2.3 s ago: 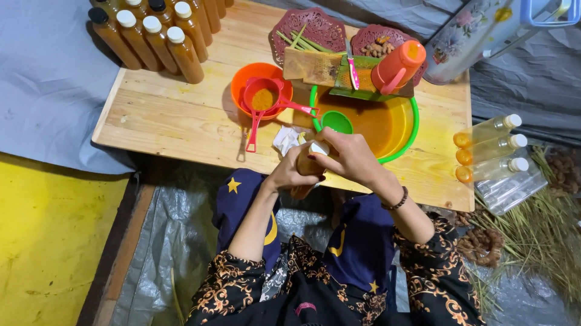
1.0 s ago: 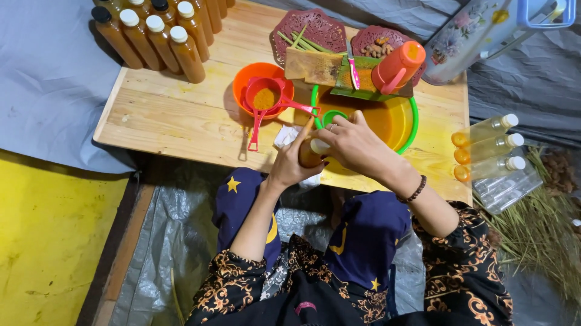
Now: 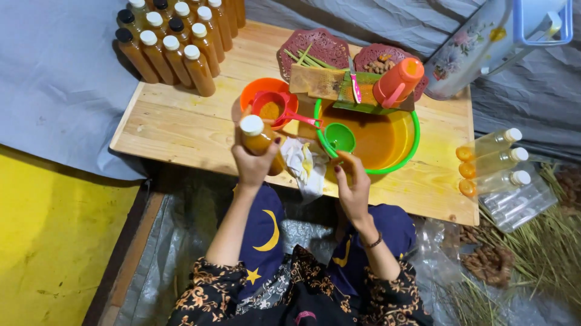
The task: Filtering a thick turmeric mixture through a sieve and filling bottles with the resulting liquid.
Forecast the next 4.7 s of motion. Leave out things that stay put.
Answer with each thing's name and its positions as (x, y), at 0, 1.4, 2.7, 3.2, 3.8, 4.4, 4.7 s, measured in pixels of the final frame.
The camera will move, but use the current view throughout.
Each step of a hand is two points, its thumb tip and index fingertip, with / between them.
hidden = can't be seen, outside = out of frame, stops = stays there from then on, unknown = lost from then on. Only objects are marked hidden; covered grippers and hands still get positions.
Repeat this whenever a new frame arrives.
filled turmeric bottle with white cap: (261, 144) (142, 64) (143, 70) stops
clear plastic bottle: (493, 184) (493, 184) (493, 184) (498, 182) (393, 153) (314, 160) (312, 158)
white bottle cap: (520, 178) (520, 178) (520, 178) (529, 177) (433, 143) (323, 153) (319, 150)
left hand: (284, 141)/(249, 117) (155, 64)/(107, 53) (282, 175)/(282, 170) (286, 180)/(287, 175) (304, 181)/(306, 168) (299, 170)/(311, 143) (315, 173)/(315, 142)
right hand: (336, 165)/(337, 148) (312, 191)/(308, 175) (514, 188)/(543, 183) (506, 171)/(533, 176) (399, 148)/(419, 142) (309, 165)/(323, 147) (309, 160)/(322, 142)

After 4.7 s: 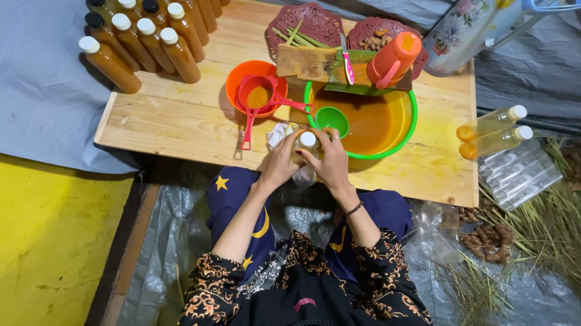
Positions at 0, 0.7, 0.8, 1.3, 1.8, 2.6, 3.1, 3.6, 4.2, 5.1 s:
clear plastic bottle: (301, 148) (299, 149) (300, 150) (301, 152) (304, 151) (303, 150) (308, 146) (310, 138) (304, 141) (302, 147)
white bottle cap: (308, 139) (305, 143) (305, 143) (306, 143) (319, 142) (405, 160) hidden hidden hidden (402, 160)
short lemongrass stalk: (294, 34) (294, 34) (294, 34) (294, 34) (294, 34) (294, 34) (294, 34) (307, 23) outside (312, 142)
left hand: (306, 163)/(304, 130) (309, 164)/(306, 139) (312, 164)/(306, 139) (315, 162)/(307, 137) (316, 161)/(306, 139) (320, 160)/(310, 138) (322, 162)/(314, 139) (298, 155)/(312, 129) (318, 157)/(307, 132) (317, 161)/(301, 133)
right hand: (297, 151)/(310, 131) (297, 147)/(312, 143) (300, 148)/(312, 143) (309, 150)/(303, 145) (316, 151)/(309, 137) (404, 167)/(422, 152) (313, 32)/(316, 29) (299, 49)/(306, 49) (307, 19)/(307, 16) (313, 147)/(312, 132)

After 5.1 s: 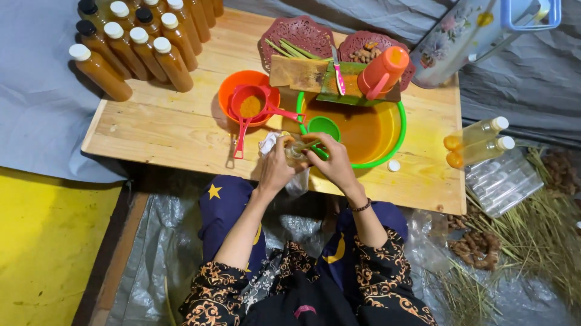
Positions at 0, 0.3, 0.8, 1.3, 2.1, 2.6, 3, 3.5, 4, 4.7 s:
green funnel: (322, 129) (322, 129) (322, 129) (322, 129) (329, 113) (305, 134) (299, 145) (286, 164) stops
red plastic sieve: (249, 104) (249, 104) (249, 104) (249, 104) (249, 104) (248, 102) (246, 102) (236, 87) (290, 95) (303, 137)
red plastic sieve: (256, 105) (256, 105) (256, 105) (256, 105) (256, 105) (256, 105) (256, 105) (244, 92) (296, 100) (350, 96)
left hand: (309, 165)/(293, 138) (309, 163)/(291, 139) (310, 166)/(289, 131) (236, 137)/(236, 127) (229, 138)/(223, 135) (240, 133)/(231, 134) (241, 131)/(247, 133) (234, 125)/(240, 125) (256, 140)/(265, 143) (264, 161)/(268, 165)
right hand: (304, 152)/(303, 137) (309, 142)/(306, 131) (311, 119)/(308, 113) (349, 144)/(340, 123) (338, 132)/(338, 131) (320, 147)/(318, 148) (323, 158)/(310, 152) (320, 96)/(311, 94) (323, 138)/(321, 118) (382, 133)/(378, 123)

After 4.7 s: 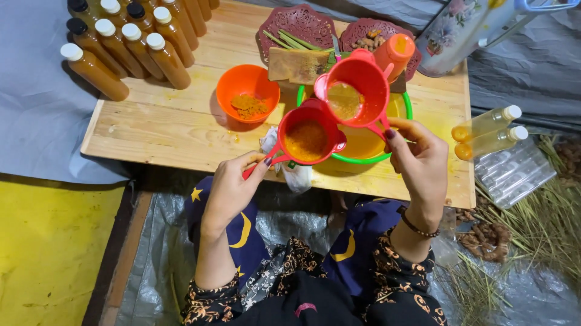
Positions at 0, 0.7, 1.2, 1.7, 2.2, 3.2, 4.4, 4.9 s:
red plastic sieve: (356, 92) (311, 137) (312, 139) (309, 136) (312, 138) (314, 141) stops
left hand: (267, 161)/(270, 165) (265, 142)/(268, 163) (277, 142)/(274, 161) (282, 140)/(279, 153) (286, 142)/(281, 156) (287, 147)/(284, 155) (289, 143)/(286, 152) (292, 151)/(287, 155)
right hand: (390, 132)/(386, 121) (345, 151)/(348, 130) (340, 154)/(344, 156) (333, 146)/(343, 155) (338, 148)/(348, 156) (341, 149)/(351, 154) (342, 147)/(353, 152) (345, 156)/(351, 156)

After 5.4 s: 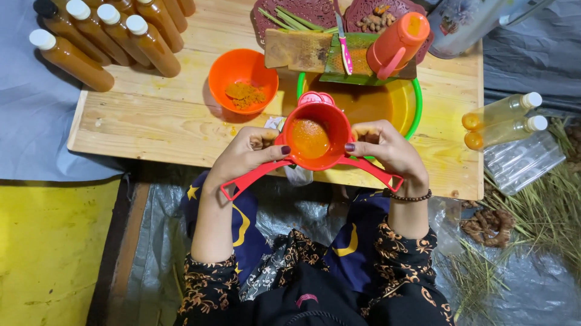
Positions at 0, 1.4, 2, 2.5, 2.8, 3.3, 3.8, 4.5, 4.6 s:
red plastic sieve: (316, 135) (321, 134) (316, 128) (319, 131) (323, 130) (318, 130) (326, 140) (321, 130) (319, 128)
left hand: (293, 151)/(284, 157) (277, 168)/(289, 161) (278, 161)/(292, 154) (288, 169)/(299, 164) (294, 168)/(304, 165) (287, 167)/(299, 166) (287, 173)/(301, 166) (286, 163)/(295, 160) (285, 161)/(294, 158)
right hand: (347, 149)/(356, 153) (347, 149)/(359, 153) (354, 153)/(358, 171) (343, 170)/(339, 191) (332, 178)/(319, 197) (323, 178)/(312, 199) (359, 169)/(362, 187) (334, 178)/(328, 198) (339, 175)/(332, 191)

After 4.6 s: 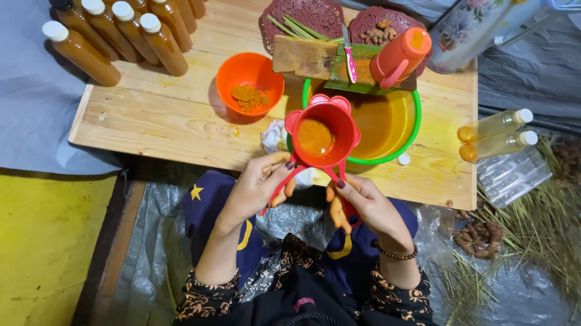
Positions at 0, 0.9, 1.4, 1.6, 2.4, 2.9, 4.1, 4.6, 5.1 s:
red plastic sieve: (320, 138) (309, 142) (306, 140) (311, 141) (309, 140) (306, 136) (313, 151) (318, 142) (320, 143)
red plastic sieve: (323, 135) (327, 135) (342, 127) (328, 132) (325, 131) (336, 135) (320, 148) (324, 138) (325, 139)
left hand: (290, 165)/(298, 163) (285, 165)/(296, 159) (283, 164)/(294, 158) (287, 165)/(297, 159) (287, 166)/(297, 160) (282, 167)/(291, 155) (292, 162)/(292, 175) (299, 153)/(293, 158) (299, 153)/(294, 157)
right hand: (340, 182)/(333, 197) (353, 170)/(348, 156) (360, 169)/(355, 156) (350, 170)/(341, 160) (349, 174)/(341, 160) (378, 178)/(365, 165) (346, 161)/(351, 164) (345, 152)/(347, 156) (349, 153)/(355, 158)

